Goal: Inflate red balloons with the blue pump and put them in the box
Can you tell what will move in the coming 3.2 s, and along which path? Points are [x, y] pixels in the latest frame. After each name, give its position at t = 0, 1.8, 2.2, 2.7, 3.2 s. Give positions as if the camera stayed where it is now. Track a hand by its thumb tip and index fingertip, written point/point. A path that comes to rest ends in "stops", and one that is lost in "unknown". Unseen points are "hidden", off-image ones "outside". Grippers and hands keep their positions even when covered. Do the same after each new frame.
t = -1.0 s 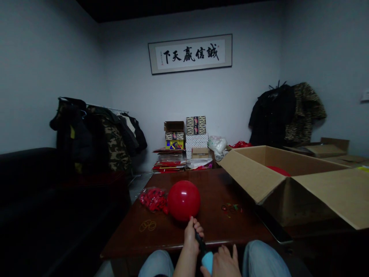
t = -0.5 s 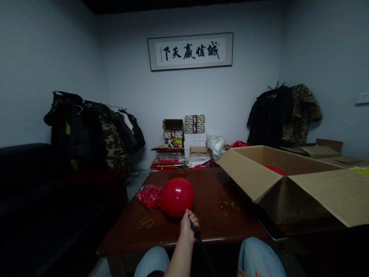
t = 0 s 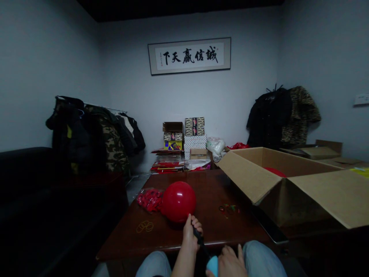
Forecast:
inflated red balloon: [179, 202] [186, 199] [188, 198] [182, 198] [183, 201]
blue hand pump with black nozzle: [211, 262] [209, 250] [206, 248] [204, 246] [216, 261]
right hand: [212, 268]/[218, 261] [209, 251]/[213, 248] [205, 251]/[212, 248] unknown

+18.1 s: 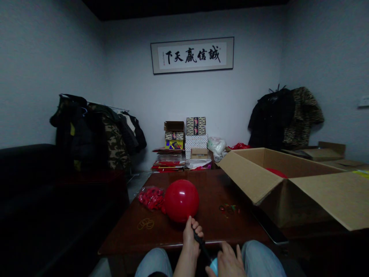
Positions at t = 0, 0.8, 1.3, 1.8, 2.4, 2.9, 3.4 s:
inflated red balloon: [182, 201] [183, 200] [176, 203] [174, 204] [178, 200] [176, 200] [181, 201]
blue hand pump with black nozzle: [212, 263] [210, 257] [211, 261] [208, 260] [205, 256] [205, 256] [220, 268]
left hand: [191, 214]/[192, 223] [194, 211]/[196, 219] [189, 213]/[192, 219] [189, 216]/[190, 224] [190, 215]/[192, 223] [186, 209]/[187, 215] [190, 207]/[191, 214]
right hand: [211, 266]/[216, 257] [208, 257]/[215, 251] unknown

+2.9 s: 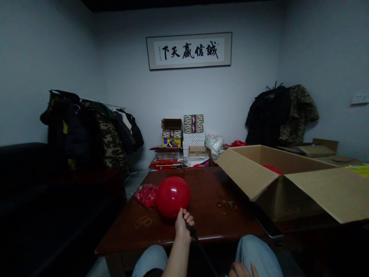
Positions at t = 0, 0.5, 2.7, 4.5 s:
inflated red balloon: [174, 198] [178, 199] [178, 198] [181, 198]
blue hand pump with black nozzle: [203, 252] [217, 263] [208, 255] [204, 249]
left hand: [184, 206]/[184, 213] [188, 205]/[189, 212] [189, 211]/[191, 218] [189, 213]/[191, 223]

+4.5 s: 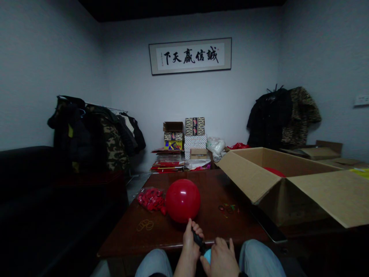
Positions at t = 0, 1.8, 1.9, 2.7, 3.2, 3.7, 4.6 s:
blue hand pump with black nozzle: [206, 254] [213, 268] [209, 259] [210, 258] [206, 252] [216, 270] [215, 269]
left hand: [191, 217]/[193, 227] [188, 214]/[190, 223] [190, 215]/[192, 224] [191, 213]/[193, 222] [185, 207]/[186, 215] [191, 212]/[193, 222] [184, 207]/[184, 216]
right hand: [205, 256]/[210, 249] [211, 268]/[216, 258] [208, 261]/[214, 252] [207, 264]/[214, 254] unknown

